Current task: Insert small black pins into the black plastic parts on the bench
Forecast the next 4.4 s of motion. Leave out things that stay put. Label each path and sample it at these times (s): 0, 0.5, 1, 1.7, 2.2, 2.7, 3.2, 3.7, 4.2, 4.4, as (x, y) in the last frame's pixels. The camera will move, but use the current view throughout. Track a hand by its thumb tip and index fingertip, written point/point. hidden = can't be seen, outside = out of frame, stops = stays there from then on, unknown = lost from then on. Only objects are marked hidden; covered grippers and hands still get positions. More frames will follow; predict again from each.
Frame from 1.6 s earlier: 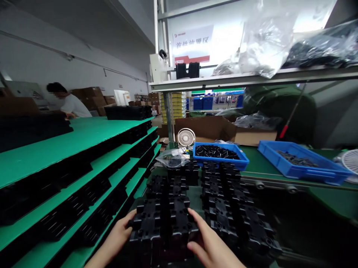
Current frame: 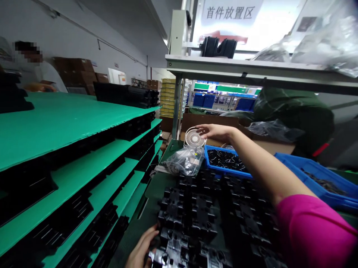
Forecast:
black plastic housing block: (187, 252) outside stops
handful of small black pins: hidden hidden (225, 159) (196, 171) (190, 247) outside outside outside outside outside
left hand: (146, 260)/(158, 230) (146, 261)/(160, 234) (147, 261)/(159, 232) (131, 247)/(135, 234) unknown
right hand: (201, 138)/(196, 128) (215, 163)/(216, 160) (220, 156)/(221, 155) (196, 164)/(189, 164) outside outside outside outside outside outside

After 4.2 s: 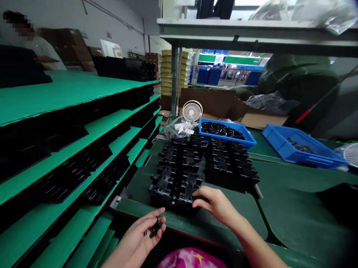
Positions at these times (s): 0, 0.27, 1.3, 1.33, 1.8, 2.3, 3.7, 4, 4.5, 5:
handful of small black pins: (153, 227) (155, 226) (143, 215) (143, 215) hidden hidden hidden hidden hidden (166, 178)
left hand: (159, 219)/(161, 209) (159, 218)/(162, 213) (147, 200)/(152, 195) (146, 199)/(151, 194) (158, 186)/(156, 190) (152, 183)/(156, 184) (166, 174)/(161, 176) (165, 175)/(161, 177) (174, 190)/(171, 159) (169, 182)/(168, 177)
right hand: (194, 203)/(195, 198) (214, 180)/(211, 183) (207, 212)/(205, 209) (207, 212)/(205, 209) (215, 194)/(211, 191) (194, 186)/(196, 187) (194, 174)/(192, 173) (194, 178)/(189, 174) (171, 189)/(167, 186) (172, 174)/(173, 173)

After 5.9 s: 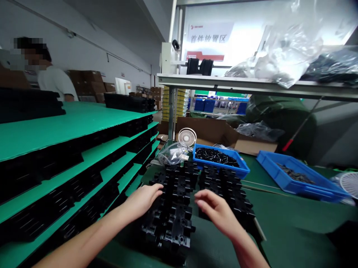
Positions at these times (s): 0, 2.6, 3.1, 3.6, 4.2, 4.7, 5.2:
a few small black pins: hidden hidden hidden (216, 152) (183, 179) (177, 180) (168, 182)
right hand: (198, 200)/(195, 196) (221, 148)/(223, 153) unknown

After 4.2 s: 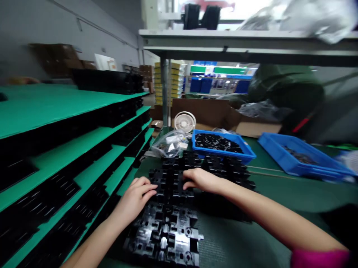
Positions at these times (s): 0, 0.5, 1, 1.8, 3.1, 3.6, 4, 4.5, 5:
a few small black pins: (183, 179) (176, 183) (165, 188) (146, 192) hidden hidden hidden hidden hidden

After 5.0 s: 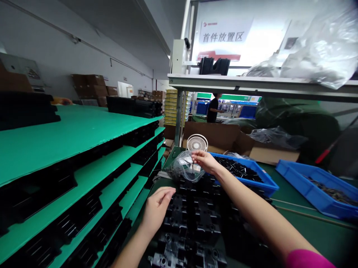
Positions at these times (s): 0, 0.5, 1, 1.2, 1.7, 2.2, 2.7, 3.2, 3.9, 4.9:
bunch of thin metal strips: (193, 162) (206, 194) (228, 228) (236, 237) (225, 264) outside outside outside outside outside
left hand: (171, 193)/(176, 192) (210, 205)/(209, 198) (224, 235)/(225, 233) (234, 249)/(234, 239) (227, 255)/outside outside outside outside outside outside
right hand: (194, 157)/(192, 153) (215, 192)/(210, 183) (240, 222)/(237, 225) (247, 228)/(238, 227) (265, 259)/(262, 249) outside outside outside outside outside

